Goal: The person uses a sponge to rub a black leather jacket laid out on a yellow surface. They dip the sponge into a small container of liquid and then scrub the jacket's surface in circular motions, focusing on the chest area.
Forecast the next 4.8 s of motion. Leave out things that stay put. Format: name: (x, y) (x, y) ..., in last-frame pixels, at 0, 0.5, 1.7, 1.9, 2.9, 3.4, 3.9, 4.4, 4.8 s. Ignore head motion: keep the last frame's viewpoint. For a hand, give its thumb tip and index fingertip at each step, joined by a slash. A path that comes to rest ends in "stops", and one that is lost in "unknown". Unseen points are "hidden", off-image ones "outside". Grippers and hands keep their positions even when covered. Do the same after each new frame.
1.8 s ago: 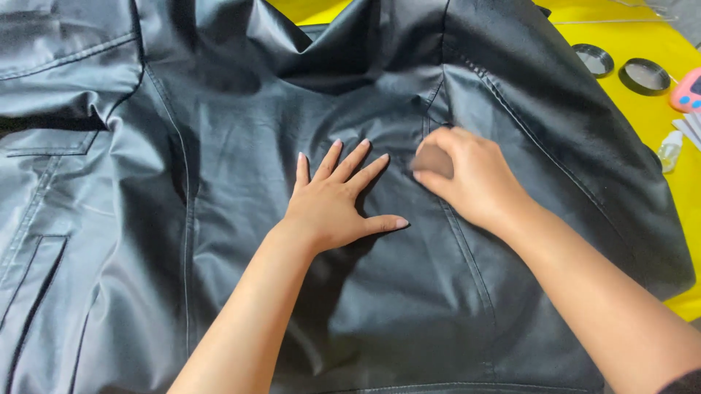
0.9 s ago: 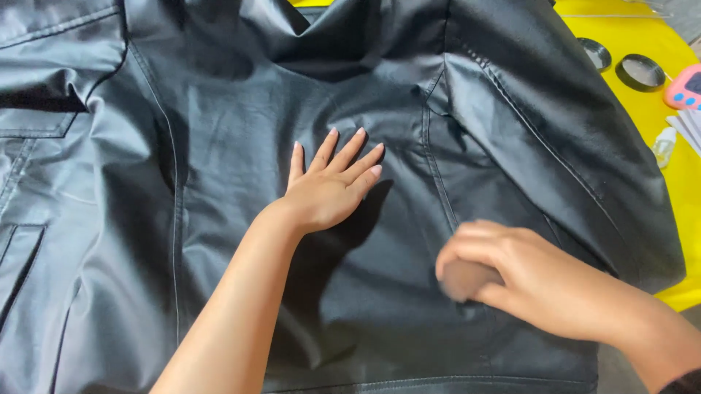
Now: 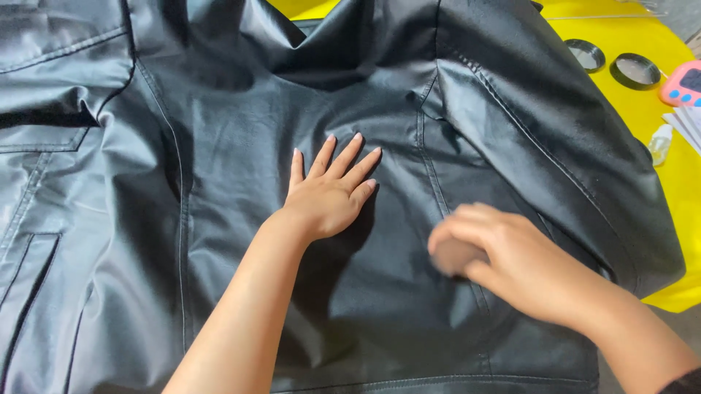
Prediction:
small brown sponge: (455, 256) (448, 260) (364, 234) (424, 208) (441, 211) (421, 195) (379, 205) (348, 217) (332, 212)
right hand: (473, 270)/(434, 259) (468, 272)/(430, 253) (365, 242)/(363, 230) (406, 219)/(424, 195) (418, 229)/(428, 202) (398, 222)/(404, 204) (375, 218)/(377, 199) (351, 224)/(350, 199) (340, 220)/(335, 194)

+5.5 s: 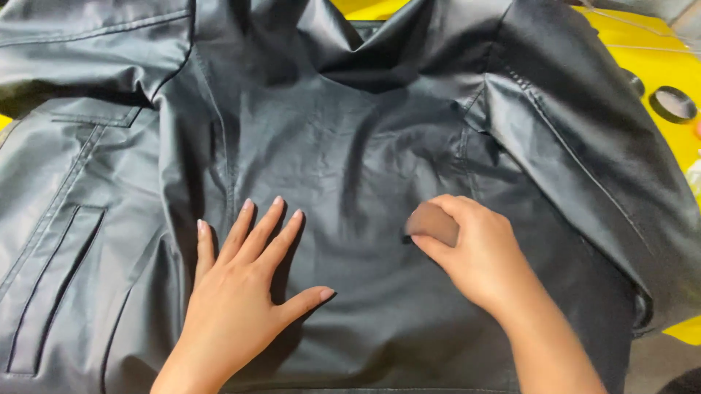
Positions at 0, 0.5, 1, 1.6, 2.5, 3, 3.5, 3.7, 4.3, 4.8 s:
small brown sponge: (432, 224) (454, 226) (479, 219) (485, 220) (476, 228) (478, 207) (470, 202) (425, 200) (408, 187) (443, 158)
left hand: (329, 291)/(300, 213) (330, 289)/(299, 214) (330, 291)/(299, 215) (334, 291)/(301, 211) (332, 290)/(299, 213) (330, 290)/(301, 213) (380, 258)/(348, 194) (379, 256)/(348, 192) (377, 256)/(346, 193) (327, 195)/(305, 147)
right hand: (406, 253)/(405, 232) (427, 240)/(428, 218) (451, 232)/(454, 213) (459, 228)/(465, 210) (459, 246)/(458, 222) (460, 221)/(462, 199) (448, 216)/(449, 196) (430, 208)/(430, 189) (402, 203)/(401, 187) (433, 157)/(439, 136)

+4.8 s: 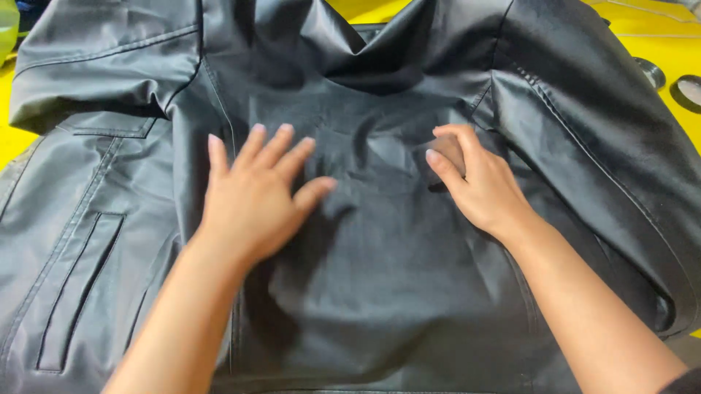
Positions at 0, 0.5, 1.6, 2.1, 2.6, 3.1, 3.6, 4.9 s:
small brown sponge: (446, 154) (432, 171) (288, 234) (245, 212) (273, 197) (300, 198) (315, 213) (274, 225)
left hand: (331, 195)/(308, 148) (281, 205)/(266, 156) (266, 272)/(241, 199) (266, 283)/(240, 204) (268, 285)/(240, 201) (268, 287)/(239, 201) (259, 314)/(242, 200) (259, 323)/(243, 205)
right hand: (436, 153)/(442, 132) (410, 173)/(419, 159) (289, 248)/(280, 207) (255, 228)/(251, 207) (276, 218)/(280, 200) (280, 221)/(294, 205) (296, 241)/(307, 225) (275, 257)/(281, 244)

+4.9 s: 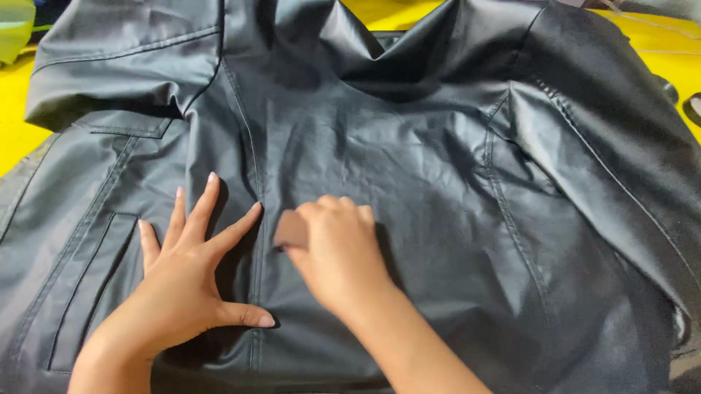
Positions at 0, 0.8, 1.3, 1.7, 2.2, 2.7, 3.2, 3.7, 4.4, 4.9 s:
small brown sponge: (291, 231) (333, 241) (363, 219) (398, 207) (403, 182) (385, 173) (367, 162) (415, 171) (263, 200) (547, 218)
left hand: (272, 329)/(260, 210) (273, 327)/(264, 210) (275, 327)/(264, 209) (271, 330)/(264, 212) (281, 212)/(269, 171) (227, 191)/(232, 155) (193, 185)/(214, 144) (240, 193)/(214, 143) (192, 181)/(207, 143) (198, 182)/(209, 147)
right hand: (291, 263)/(297, 251) (327, 253)/(333, 237) (380, 231)/(376, 222) (376, 215)/(389, 201) (417, 186)/(417, 171) (369, 183)/(380, 163) (377, 173)/(388, 156) (403, 181)/(401, 161) (260, 213)/(256, 189) (521, 232)/(518, 213)

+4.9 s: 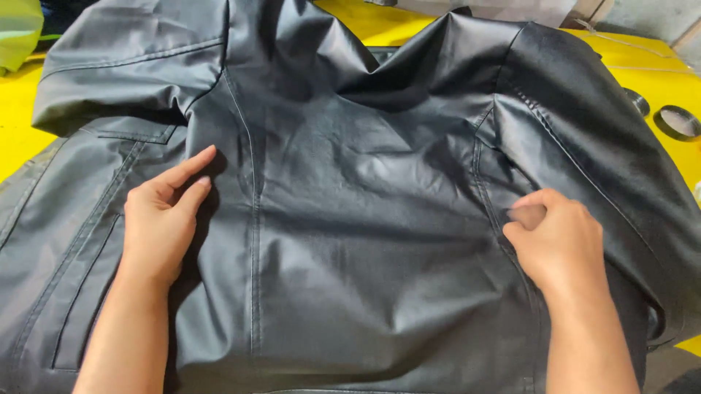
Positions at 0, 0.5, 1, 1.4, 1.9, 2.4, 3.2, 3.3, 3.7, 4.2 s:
small brown sponge: (529, 217) (316, 230) (417, 239) (429, 222) (364, 217) (334, 206) (314, 205) (301, 179) (306, 276) (475, 161)
left hand: (202, 185)/(213, 153) (237, 215)/(191, 175) (204, 212)/(190, 175) (200, 214)/(188, 177) (203, 213)/(194, 178) (200, 211)/(187, 175) (204, 211)/(196, 177) (203, 212)/(194, 178) (208, 210)/(201, 176) (210, 188)/(224, 165)
right hand: (505, 230)/(503, 213) (337, 245)/(334, 223) (412, 259)/(407, 235) (442, 245)/(434, 222) (354, 236)/(349, 211) (370, 225)/(354, 200) (321, 229)/(307, 219) (306, 198)/(298, 186) (320, 278)/(294, 269) (468, 160)/(484, 145)

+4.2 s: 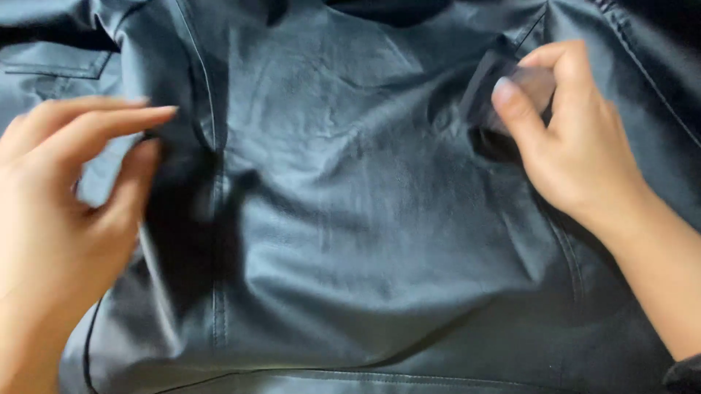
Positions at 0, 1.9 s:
small brown sponge: (508, 96) (492, 68)
left hand: (139, 140)/(154, 107) (377, 142)/(358, 82)
right hand: (497, 96)/(523, 73) (468, 94)/(505, 48)

